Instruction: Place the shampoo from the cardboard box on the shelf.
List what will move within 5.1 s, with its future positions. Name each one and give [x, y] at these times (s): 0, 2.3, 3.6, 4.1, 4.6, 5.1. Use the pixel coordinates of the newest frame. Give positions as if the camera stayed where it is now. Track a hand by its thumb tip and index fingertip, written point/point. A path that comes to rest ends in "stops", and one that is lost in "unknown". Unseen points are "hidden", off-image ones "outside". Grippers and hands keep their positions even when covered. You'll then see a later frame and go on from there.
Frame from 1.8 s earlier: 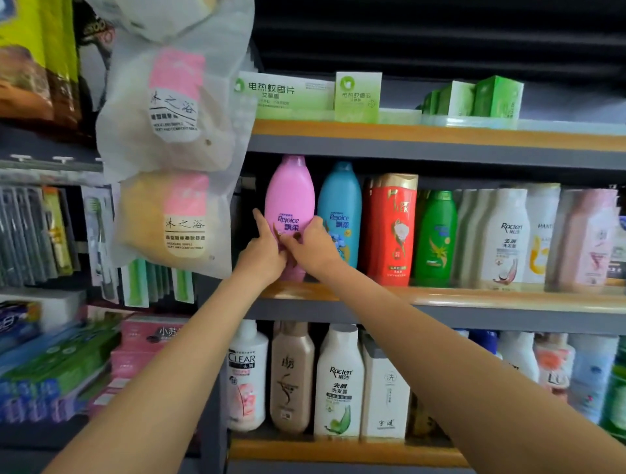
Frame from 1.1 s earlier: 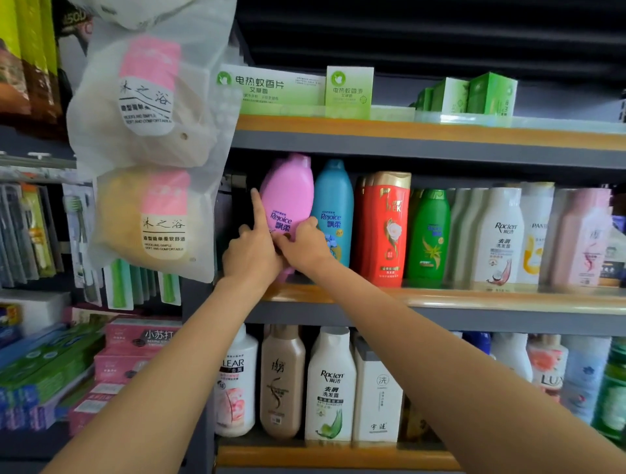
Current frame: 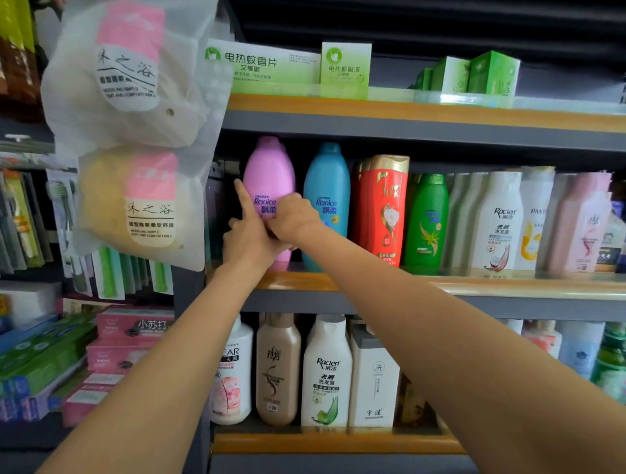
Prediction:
pink Rejoice shampoo bottle: [269, 202] [215, 200] [265, 193] [265, 194] [259, 193] [259, 193]
pink Rejoice shampoo bottle: hidden [261, 200] hidden hidden [300, 190] [300, 190]
blue Rejoice shampoo bottle: [327, 205] [327, 205] [327, 206] [324, 204] [316, 205] [306, 205]
left hand: [287, 232]/[234, 180] [254, 233]/[218, 184] [294, 237]/[250, 178] [291, 236]/[249, 178] [316, 254]/[283, 197] [306, 239]/[276, 195]
right hand: [261, 213]/[285, 212] [274, 204]/[261, 156] [308, 219]/[328, 159] [302, 224]/[330, 154] [288, 201]/[329, 151] [291, 200]/[332, 157]

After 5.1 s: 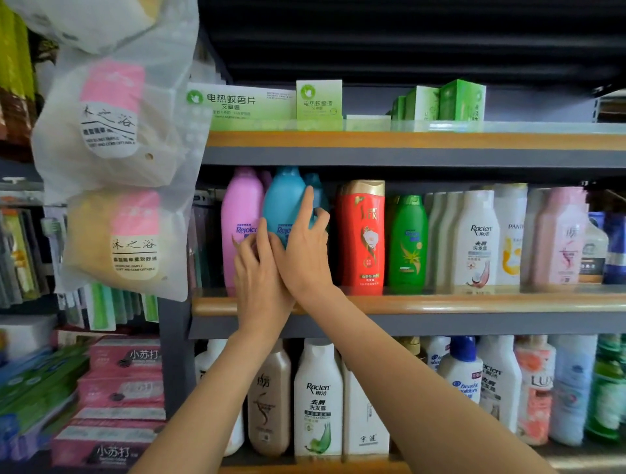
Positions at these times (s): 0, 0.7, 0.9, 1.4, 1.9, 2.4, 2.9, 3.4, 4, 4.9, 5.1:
pink Rejoice shampoo bottle: [243, 232] [243, 232] [243, 232] [243, 232] [243, 232] [243, 232] [243, 232] [243, 232] [234, 230] [258, 228] [259, 229]
blue Rejoice shampoo bottle: [288, 231] [273, 230] [269, 229] [266, 230] [264, 231] [274, 230] [312, 229] stops
left hand: [290, 264]/[259, 223] [299, 274]/[243, 220] [291, 276]/[237, 224] [285, 272]/[234, 222] [283, 269]/[230, 219] [289, 269]/[242, 221] [299, 255]/[287, 208] [301, 265]/[290, 217] [252, 247]/[209, 215] [287, 264]/[232, 218] [288, 264]/[233, 219]
right hand: [272, 227]/[310, 184] [307, 229]/[321, 192] [312, 230]/[312, 184] [313, 238]/[314, 182] [308, 239]/[309, 182] [304, 266]/[310, 216] [318, 257]/[318, 220] [321, 266]/[317, 247] [261, 278]/[251, 243] [313, 276]/[308, 237] [306, 274]/[306, 236]

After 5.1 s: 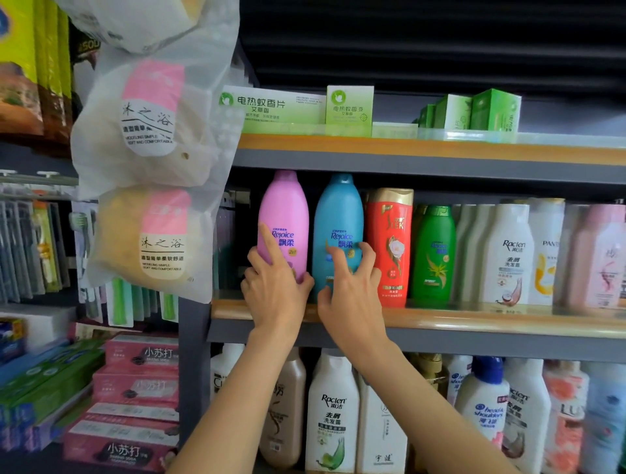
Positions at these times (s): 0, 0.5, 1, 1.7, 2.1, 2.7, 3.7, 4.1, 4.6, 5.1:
left hand: [309, 271]/[257, 222] [315, 270]/[291, 223] [366, 296]/[330, 233] [366, 288]/[326, 226] [359, 283]/[328, 221] [375, 276]/[367, 223] [399, 286]/[381, 225] [392, 283]/[383, 225] [396, 294]/[389, 242] [394, 289]/[396, 240]
right hand: [329, 282]/[330, 243] [360, 267]/[365, 234] [370, 272]/[408, 244] [374, 275]/[402, 262] [375, 273]/[399, 264] [408, 254]/[443, 221] [411, 272]/[462, 220] stops

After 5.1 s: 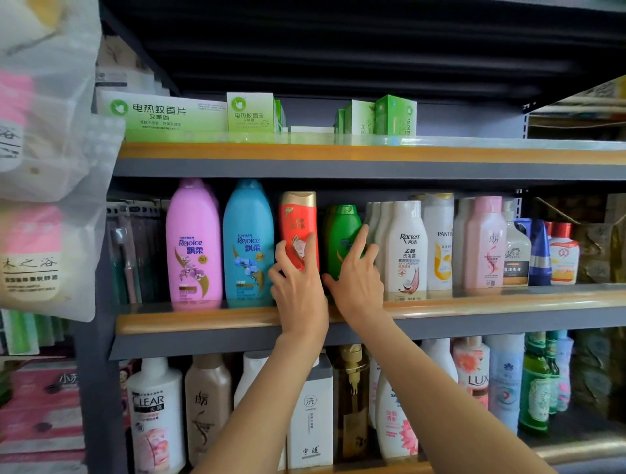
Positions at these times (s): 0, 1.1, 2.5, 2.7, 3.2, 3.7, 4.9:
white Rocien shampoo bottle: [406, 250] [404, 250] [395, 250] [397, 251] [401, 251] [408, 251] [453, 248]
left hand: [310, 288]/[307, 241] [392, 272]/[375, 239] [391, 280]/[374, 242] [389, 277]/[364, 245] [383, 275]/[376, 278] [378, 275]/[371, 282] [385, 281]/[383, 279]
right hand: [324, 271]/[367, 222] [402, 271]/[416, 251] [410, 271]/[408, 257] [408, 274]/[420, 245] [397, 283]/[412, 267] [396, 280]/[409, 265] [413, 262]/[420, 258]

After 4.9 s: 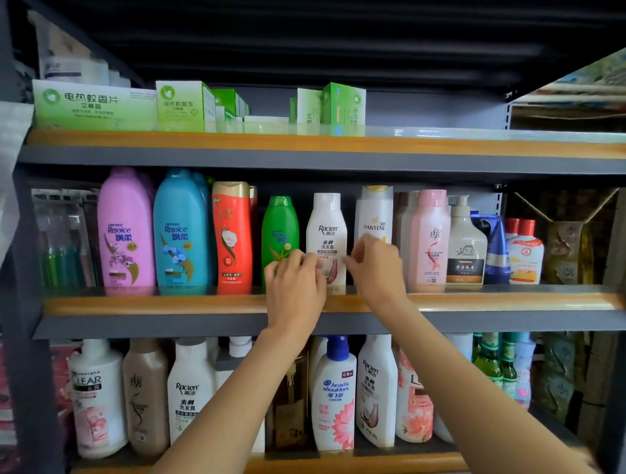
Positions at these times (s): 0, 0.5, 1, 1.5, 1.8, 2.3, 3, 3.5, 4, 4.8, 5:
white Pantene shampoo bottle: [375, 237] [374, 238] [358, 238] [353, 238] [353, 238] [337, 232] [339, 233] [341, 235] [375, 238] [381, 239] [380, 239]
left hand: [313, 274]/[315, 272] [330, 282]/[336, 265] [340, 279]/[335, 244] [355, 261]/[328, 228] [367, 269]/[331, 238] [362, 265]/[310, 224] [360, 260]/[312, 222] [362, 260]/[316, 222] [384, 252]/[347, 220] [388, 267]/[367, 254] [387, 267]/[367, 254]
right hand: [347, 255]/[355, 252] [355, 259]/[396, 216] [334, 252]/[377, 219] [354, 250]/[362, 261] [378, 247]/[363, 255] [362, 232]/[364, 185] [374, 235]/[374, 181] [369, 239]/[383, 183] [400, 253]/[395, 223] [385, 264]/[389, 258] [386, 263]/[390, 256]

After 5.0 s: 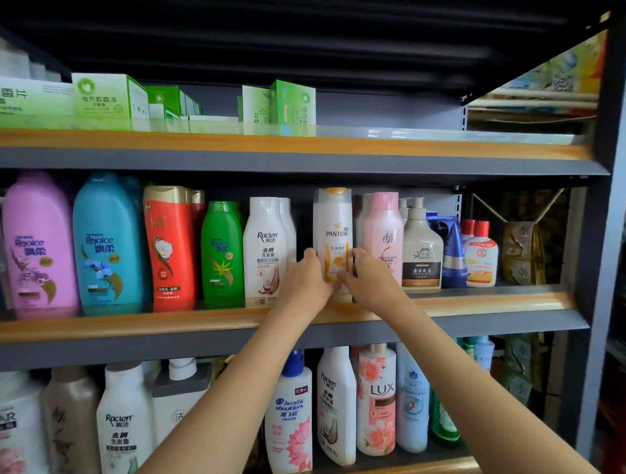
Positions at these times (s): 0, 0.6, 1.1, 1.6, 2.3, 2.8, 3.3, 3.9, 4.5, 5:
left hand: [340, 273]/[319, 261] [309, 262]/[305, 243] [252, 272]/[237, 252] [256, 277]/[253, 269] [211, 287]/[212, 261] [209, 289]/[205, 263] [286, 283]/[286, 247] [349, 267]/[319, 231] [344, 271]/[313, 238] [346, 271]/[311, 239]
right hand: [338, 269]/[344, 262] [336, 249]/[339, 232] [266, 272]/[285, 243] [283, 275]/[295, 242] [232, 278]/[236, 273] [231, 285]/[233, 279] [358, 251]/[378, 217] [359, 264]/[390, 244] [365, 263]/[390, 247] [366, 263]/[389, 252]

